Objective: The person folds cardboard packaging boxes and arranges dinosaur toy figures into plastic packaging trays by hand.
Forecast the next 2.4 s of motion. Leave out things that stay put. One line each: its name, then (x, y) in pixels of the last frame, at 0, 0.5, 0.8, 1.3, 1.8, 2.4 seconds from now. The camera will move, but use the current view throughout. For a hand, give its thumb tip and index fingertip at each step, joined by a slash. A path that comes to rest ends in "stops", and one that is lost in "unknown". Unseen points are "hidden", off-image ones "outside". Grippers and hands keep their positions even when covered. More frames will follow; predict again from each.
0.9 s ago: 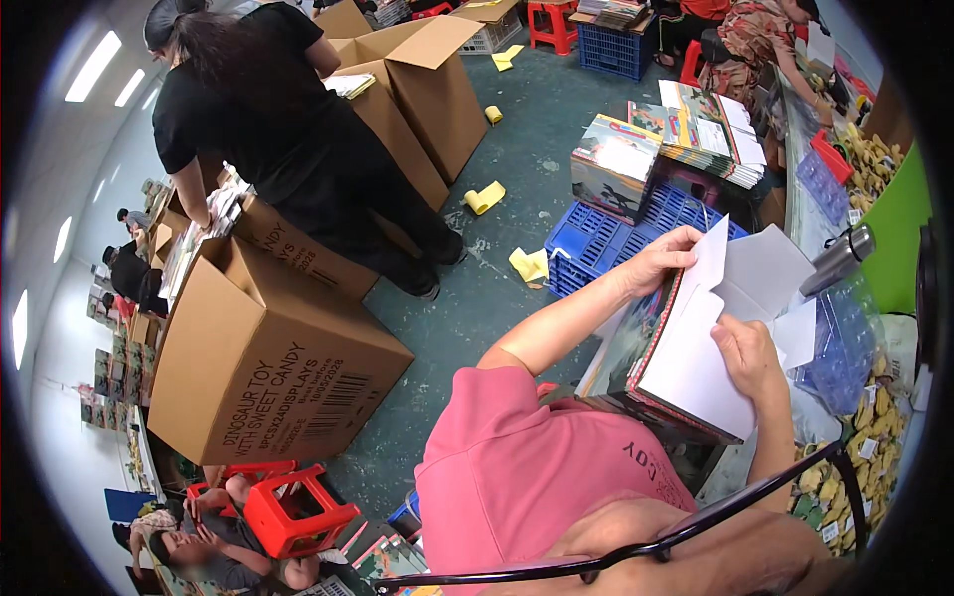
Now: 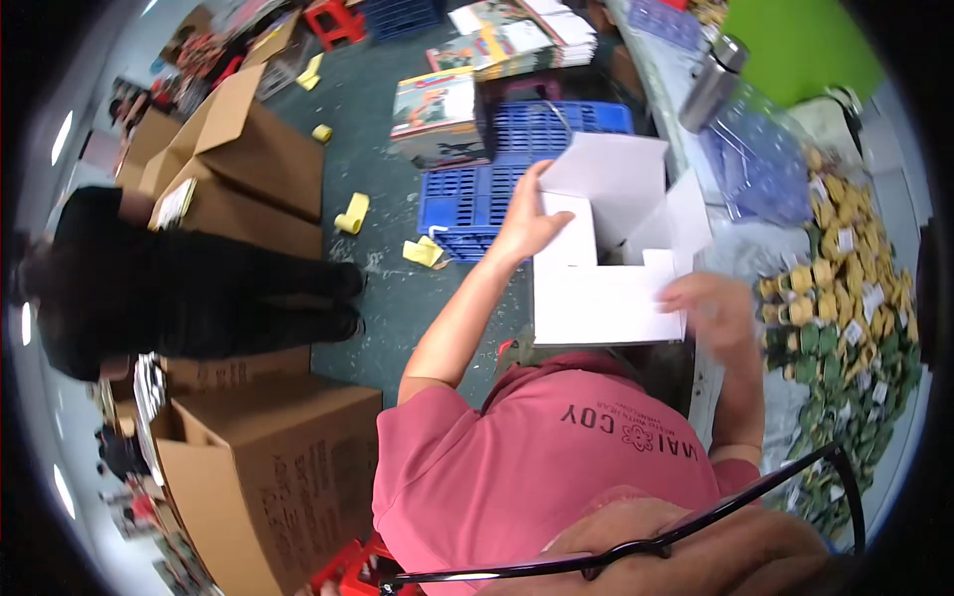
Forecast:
dinosaur-print cardboard box with white flaps: (614, 256) (610, 257) (614, 274) (615, 285) (618, 294) (637, 241)
left hand: (572, 217)/(550, 163) (566, 208)/(571, 162) (574, 239)/(584, 221) (577, 242)/(587, 198) (564, 218)/(562, 187) (542, 243)/(553, 225)
right hand: (679, 294)/(677, 276) (634, 238)/(665, 180) (657, 236)/(643, 213) (624, 267)/(640, 195) (603, 278)/(618, 204) (703, 217)/(715, 174)

